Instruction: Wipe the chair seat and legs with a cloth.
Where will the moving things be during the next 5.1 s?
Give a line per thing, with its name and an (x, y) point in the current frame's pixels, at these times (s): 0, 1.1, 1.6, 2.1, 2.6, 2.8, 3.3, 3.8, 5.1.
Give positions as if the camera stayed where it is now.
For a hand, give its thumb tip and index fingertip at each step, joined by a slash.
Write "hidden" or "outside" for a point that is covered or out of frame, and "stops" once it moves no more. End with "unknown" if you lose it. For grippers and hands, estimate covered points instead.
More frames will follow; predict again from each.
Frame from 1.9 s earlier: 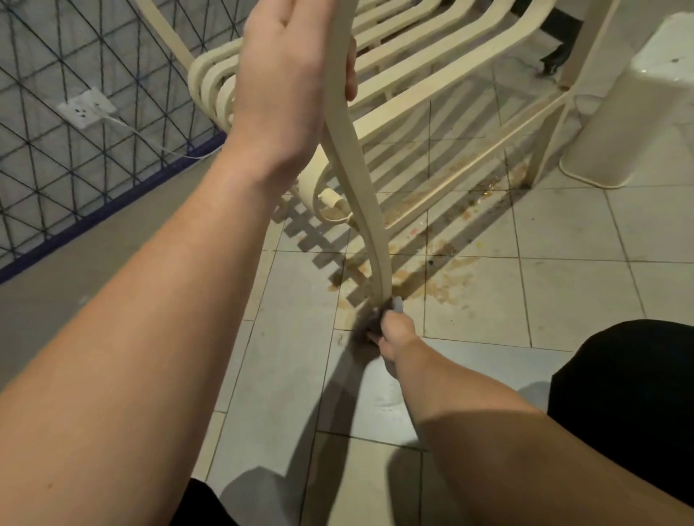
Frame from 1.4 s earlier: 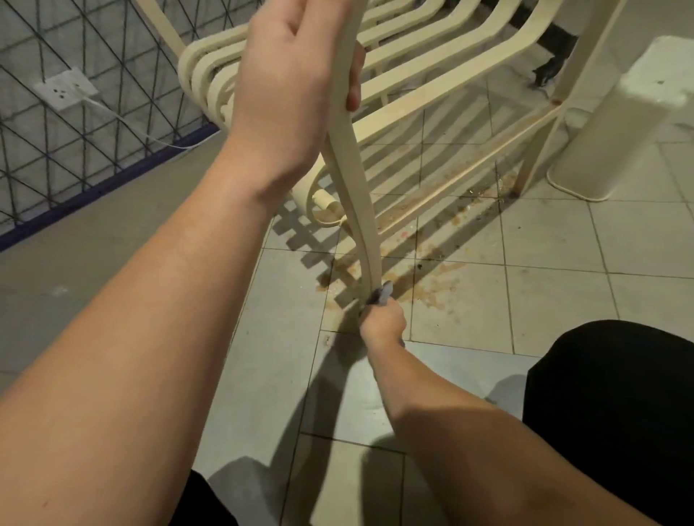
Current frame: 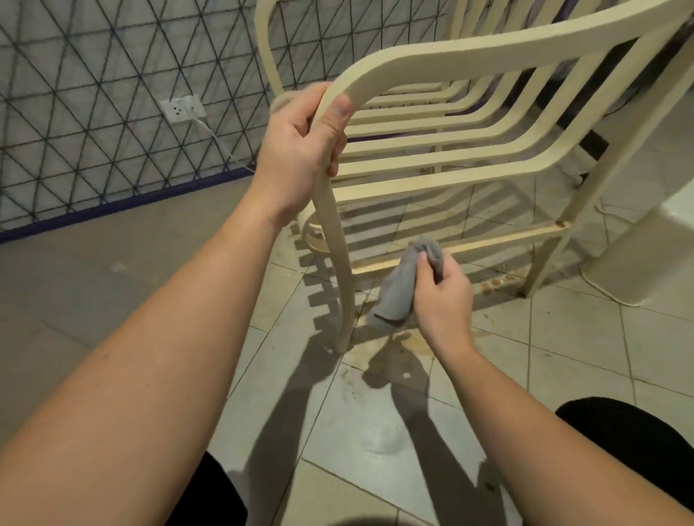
cream slatted armchair: (455, 136) (482, 124) (517, 112) (512, 109) (524, 86) (513, 90) (475, 125) (465, 126) (467, 112)
gray cleaning cloth: (406, 282) (371, 261) (338, 226) (365, 182) (392, 123) (341, 189) (363, 256) (374, 260) (376, 272)
left hand: (344, 101)/(359, 103) (343, 102)/(359, 100) (339, 106)/(353, 105) (337, 102)/(357, 104) (340, 94)/(357, 78) (339, 94)/(357, 80) (332, 93)/(358, 107) (332, 92)/(358, 104) (328, 93)/(356, 102)
right hand: (422, 255)/(413, 251) (374, 280)/(352, 258) (340, 225)/(340, 186) (379, 168)/(373, 135) (446, 83)/(426, 85) (350, 162)/(339, 137) (374, 265)/(355, 254) (390, 274)/(367, 248) (386, 288)/(355, 264)

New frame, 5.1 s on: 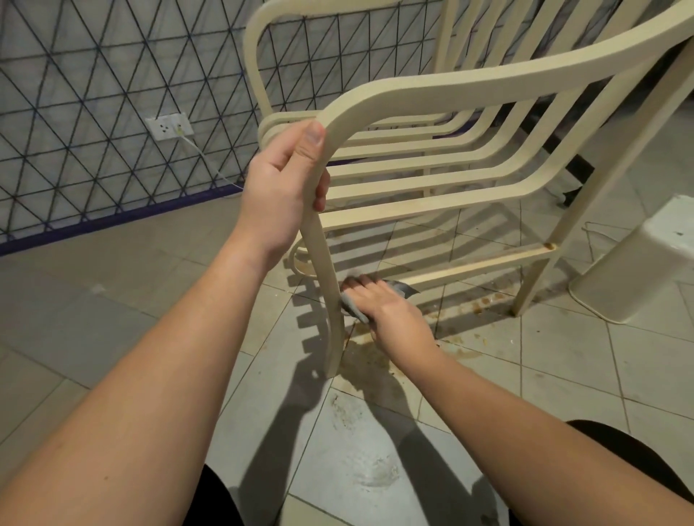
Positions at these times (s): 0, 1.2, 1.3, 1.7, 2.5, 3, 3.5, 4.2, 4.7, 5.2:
cream slatted armchair: (455, 146) (454, 166) (454, 165) (455, 170) (449, 162) (416, 153) (403, 170) (402, 168) (403, 169) (398, 173)
gray cleaning cloth: (365, 297) (379, 300) (350, 306) (340, 299) (361, 312) (398, 355) (368, 274) (369, 299) (332, 325) (313, 323)
left hand: (314, 125)/(342, 133) (315, 124)/(343, 136) (313, 125)/(340, 134) (313, 127)/(342, 134) (300, 123)/(322, 133) (164, 129)/(168, 118) (304, 296)/(331, 283) (323, 285)/(330, 281) (315, 288)/(332, 277) (293, 292)/(327, 277)
right hand: (375, 314)/(343, 290) (371, 310)/(356, 315) (339, 325)/(332, 308) (323, 326)/(328, 285) (377, 306)/(372, 270) (378, 331)/(384, 320) (385, 281)/(365, 276) (389, 324)/(366, 286) (354, 307)/(342, 310) (336, 299)/(324, 315)

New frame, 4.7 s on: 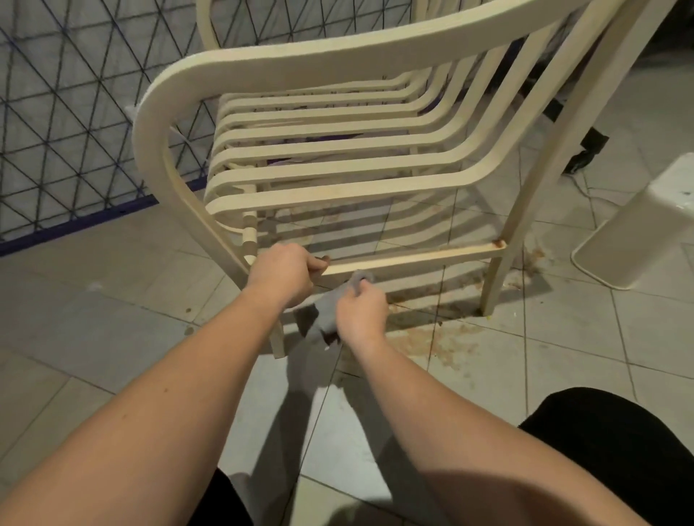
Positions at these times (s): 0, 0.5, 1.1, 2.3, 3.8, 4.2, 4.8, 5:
cream slatted armchair: (396, 141) (390, 145) (393, 139) (393, 136) (394, 138) (402, 132) (407, 110) (411, 99)
gray cleaning cloth: (331, 309) (311, 308) (464, 233) (458, 232) (472, 266) (492, 237) (507, 183) (564, 114)
left hand: (311, 272)/(328, 260) (288, 277)/(323, 260) (336, 268)/(360, 270) (343, 267)/(364, 256) (343, 272)/(364, 260) (342, 266)/(364, 253) (338, 268)/(364, 255) (344, 266)/(362, 257)
right hand: (352, 289)/(340, 293) (333, 282)/(321, 300) (468, 240)/(456, 213) (472, 257)/(456, 223) (493, 262)/(494, 255) (516, 246)/(510, 237) (517, 195)/(520, 187) (575, 127)/(616, 98)

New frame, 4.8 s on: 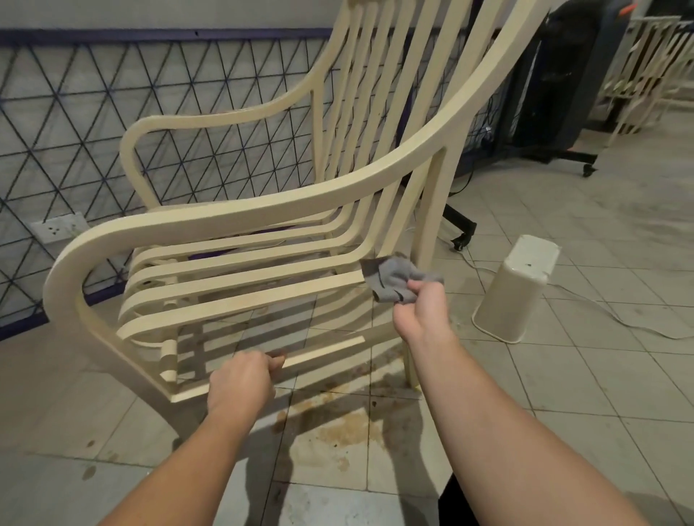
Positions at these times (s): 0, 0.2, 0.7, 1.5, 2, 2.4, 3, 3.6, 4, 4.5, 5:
cream slatted armchair: (309, 228) (310, 220) (312, 225) (306, 233) (306, 235) (305, 233) (309, 229) (299, 237) (296, 240) (291, 249) (290, 253)
gray cleaning cloth: (394, 278) (415, 232) (450, 168) (412, 324) (430, 290) (428, 296) (435, 233) (461, 309) (394, 369) (389, 380) (388, 356)
left hand: (261, 370)/(286, 352) (267, 367)/(284, 355) (264, 368)/(288, 352) (271, 365)/(285, 354) (266, 363)/(285, 349) (269, 363)/(282, 357) (259, 368)/(285, 347) (270, 371)/(285, 357) (297, 363)/(331, 339) (295, 362)/(328, 333) (291, 365)/(330, 332)
right hand: (401, 288)/(405, 279) (422, 242)/(444, 221) (433, 213)/(444, 159) (419, 359)/(405, 312) (415, 308)/(431, 277) (409, 316)/(422, 279) (409, 268)/(421, 219) (471, 319)/(471, 290) (407, 360)/(403, 352) (403, 380)/(404, 383) (401, 367)/(399, 359)

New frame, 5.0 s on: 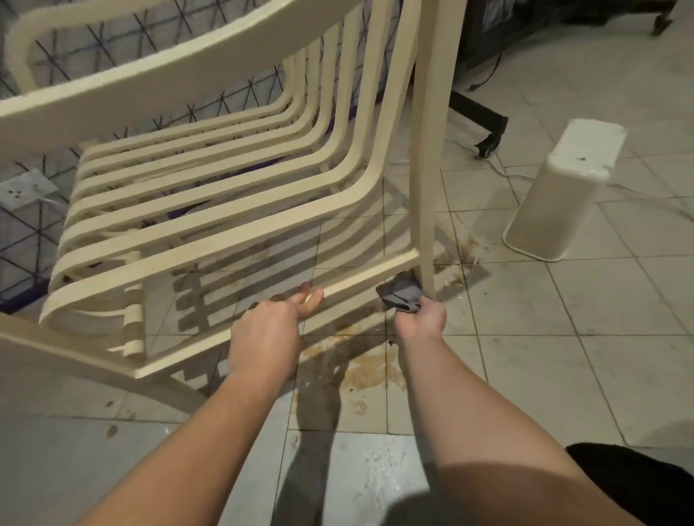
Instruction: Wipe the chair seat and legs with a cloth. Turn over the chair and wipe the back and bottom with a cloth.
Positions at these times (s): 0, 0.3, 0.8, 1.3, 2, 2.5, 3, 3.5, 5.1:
cream slatted armchair: (249, 179) (250, 165) (260, 152) (268, 141) (229, 46) (211, 32) (163, 111) (129, 123) (158, 148)
gray cleaning cloth: (401, 293) (402, 290) (436, 229) outside outside (422, 38) (236, 93) (182, 173) (282, 322)
left hand: (276, 320)/(319, 277) (276, 322)/(321, 277) (280, 328)/(320, 275) (293, 323)/(321, 276) (227, 23)/(285, 56) (128, 63)/(178, 64) outside/(20, 83) outside outside
right hand: (417, 304)/(414, 295) (416, 287)/(414, 275) (419, 258)/(432, 213) (438, 34)/outside outside outside (194, 55)/(220, 128) (193, 177)/(144, 156) (267, 344)/(266, 314)

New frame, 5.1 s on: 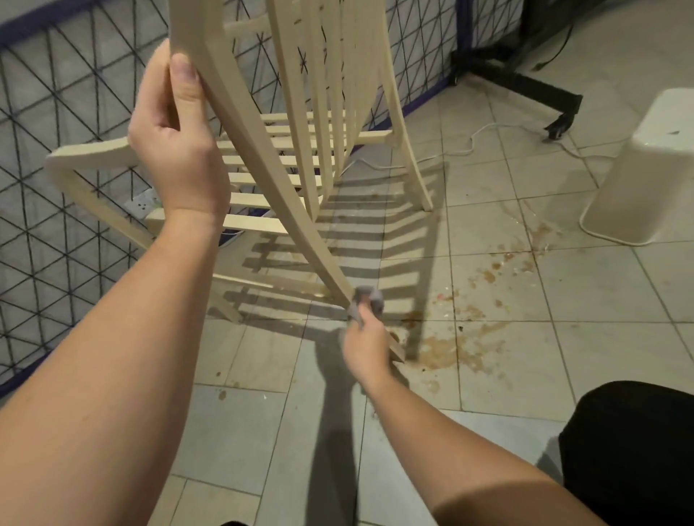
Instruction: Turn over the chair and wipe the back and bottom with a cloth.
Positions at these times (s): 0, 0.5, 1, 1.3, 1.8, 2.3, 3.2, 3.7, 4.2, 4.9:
cream slatted armchair: (298, 163) (300, 160) (302, 157) (268, 107) (263, 83) (246, 68) (262, 90) (252, 139) (266, 127) (205, 82)
gray cleaning cloth: (367, 303) (367, 310) (375, 324) (291, 197) outside outside outside (280, 2) (202, 48) outside
right hand: (356, 321)/(352, 296) (365, 338)/(356, 318) (371, 333)/(367, 329) (276, 221)/(292, 184) outside outside outside outside outside outside

